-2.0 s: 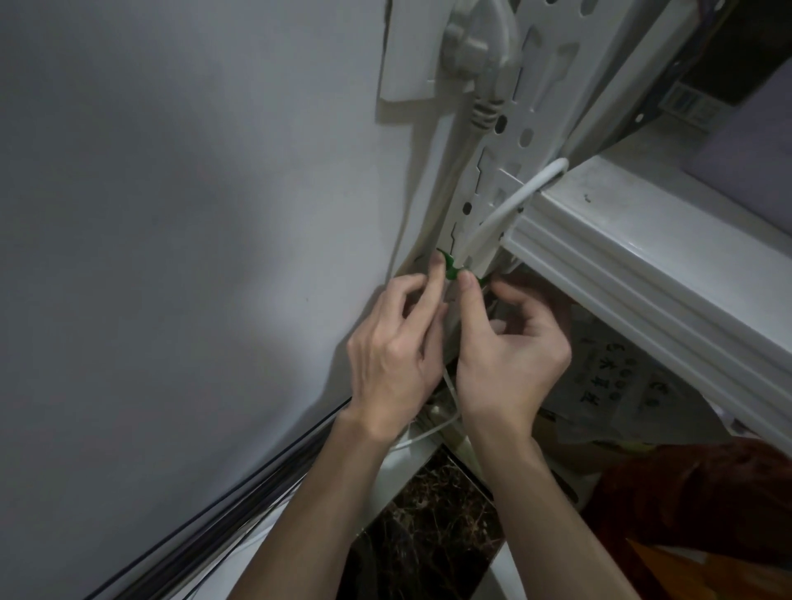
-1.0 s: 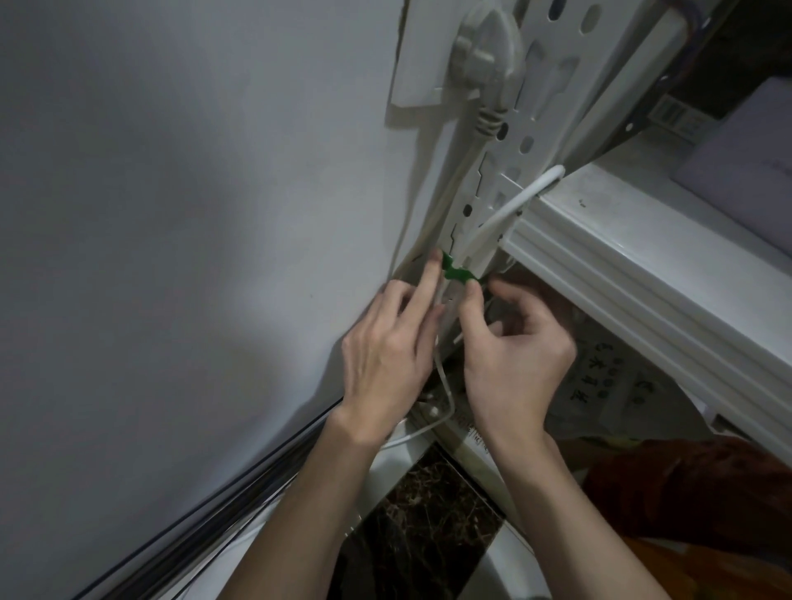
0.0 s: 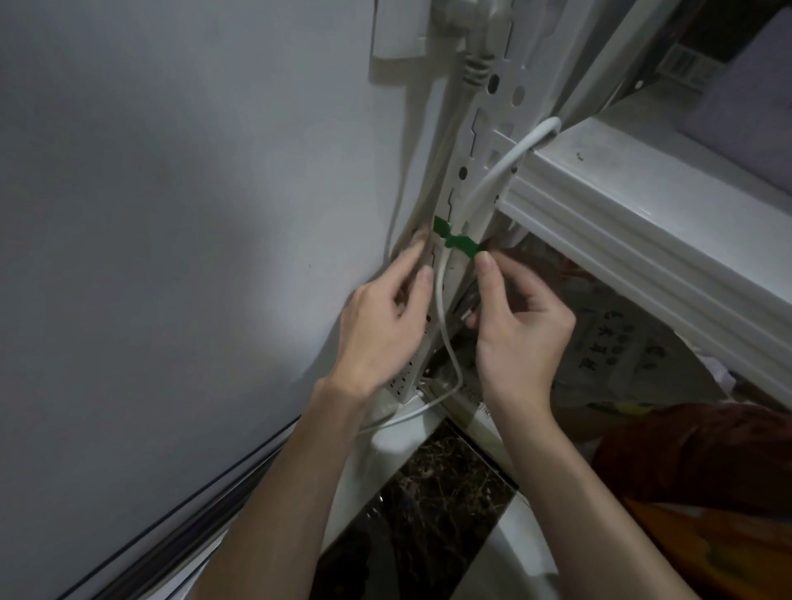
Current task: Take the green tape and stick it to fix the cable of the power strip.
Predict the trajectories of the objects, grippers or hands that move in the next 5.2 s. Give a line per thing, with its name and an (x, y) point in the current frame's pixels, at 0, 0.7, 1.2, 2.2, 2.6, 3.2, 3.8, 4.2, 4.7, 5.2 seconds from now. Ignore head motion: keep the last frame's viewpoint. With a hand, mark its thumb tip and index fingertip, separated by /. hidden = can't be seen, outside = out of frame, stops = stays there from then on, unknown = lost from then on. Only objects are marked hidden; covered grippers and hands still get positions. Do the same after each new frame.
left hand: (426, 268)/(424, 225) (438, 228)/(448, 251) (437, 226)/(445, 246) unknown
right hand: (483, 258)/(486, 248) (475, 241)/(475, 249) (473, 240)/(470, 247) unknown

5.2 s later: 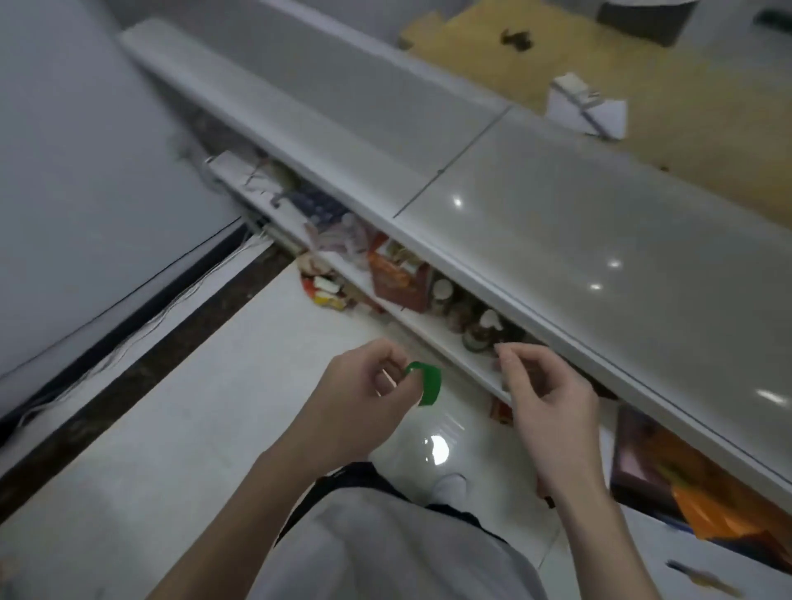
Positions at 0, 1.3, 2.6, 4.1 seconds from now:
green tape strip: (427, 380) outside (153, 188) (222, 212)
white power strip cable: (210, 272) (210, 272) (210, 272) (252, 236)
left hand: (428, 373)/(415, 387) outside (153, 194)/(148, 195) (242, 241)/(242, 242)
right hand: (502, 352)/(493, 351) outside (169, 194)/(167, 193) (231, 216)/(228, 214)

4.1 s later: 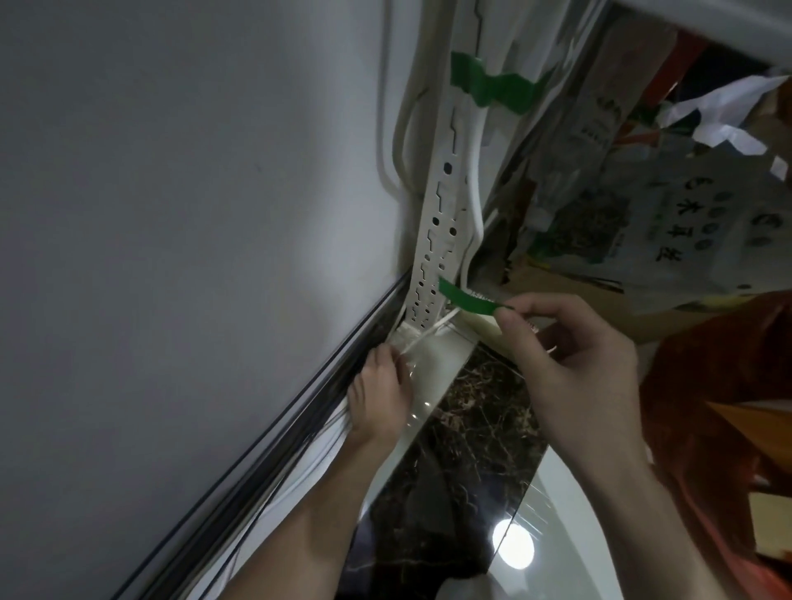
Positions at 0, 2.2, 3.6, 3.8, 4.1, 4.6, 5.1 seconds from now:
green tape strip: (468, 299) (433, 277) (421, 283) (424, 283) (425, 284) (430, 284) (433, 285)
white power strip cable: (423, 334) hidden hidden (419, 268) (420, 267) (426, 267) (432, 267)
right hand: (499, 314)/(503, 313) (448, 289)/(456, 280) (436, 294)/(443, 288) (435, 294)/(442, 289) (434, 295)/(441, 292) (441, 296)/(449, 293) (448, 288)/(454, 289)

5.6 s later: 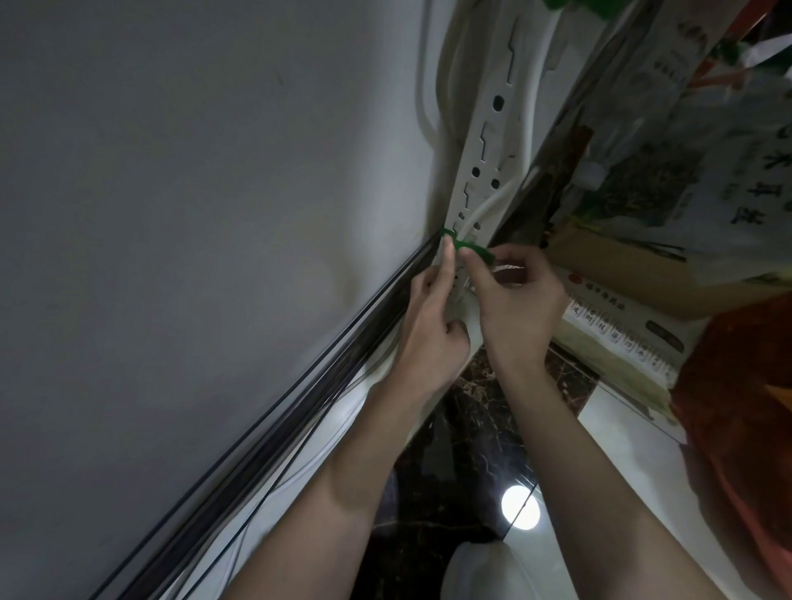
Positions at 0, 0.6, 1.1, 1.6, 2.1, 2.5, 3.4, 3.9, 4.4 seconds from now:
left hand: (447, 323)/(438, 239) (438, 324)/(438, 240) (459, 316)/(436, 235) (450, 286)/(435, 222) (459, 298)/(436, 224) (453, 302)/(436, 227) (453, 248)/(446, 243) (451, 246)/(448, 245) (456, 248)/(437, 221)
right hand: (468, 247)/(486, 250) (469, 241)/(492, 247) (483, 251)/(492, 242) (495, 246)/(491, 245) (495, 239)/(477, 259) (495, 240)/(476, 254) (498, 248)/(495, 239) (483, 254)/(495, 234) (485, 258)/(493, 237)

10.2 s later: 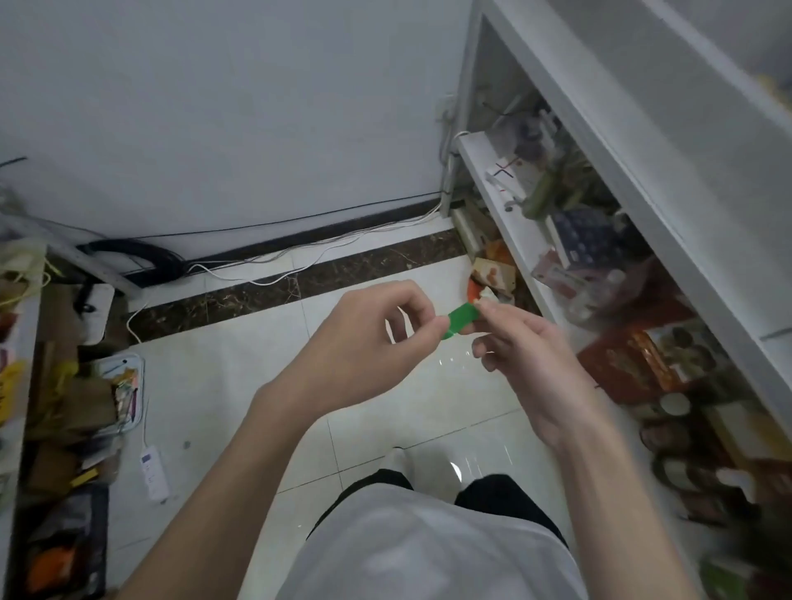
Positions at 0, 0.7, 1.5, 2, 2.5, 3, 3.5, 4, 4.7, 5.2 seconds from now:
green tape strip: (462, 318) (419, 122) (390, 133) (396, 189) (388, 222) (383, 224) (375, 223) stops
left hand: (446, 324)/(433, 336) (403, 152)/(401, 149) (378, 145)/(381, 141) (386, 196)/(390, 193) (381, 227)/(384, 225) (378, 232)/(379, 231) (365, 235)/(363, 230) (362, 239)/(362, 231) (364, 238)/(364, 230) (369, 232)/(366, 238)
right hand: (481, 302)/(458, 317) (437, 130)/(435, 132) (404, 145)/(404, 144) (405, 197)/(405, 195) (395, 225)/(394, 221) (388, 223)/(387, 221) (376, 222)/(377, 222) stops

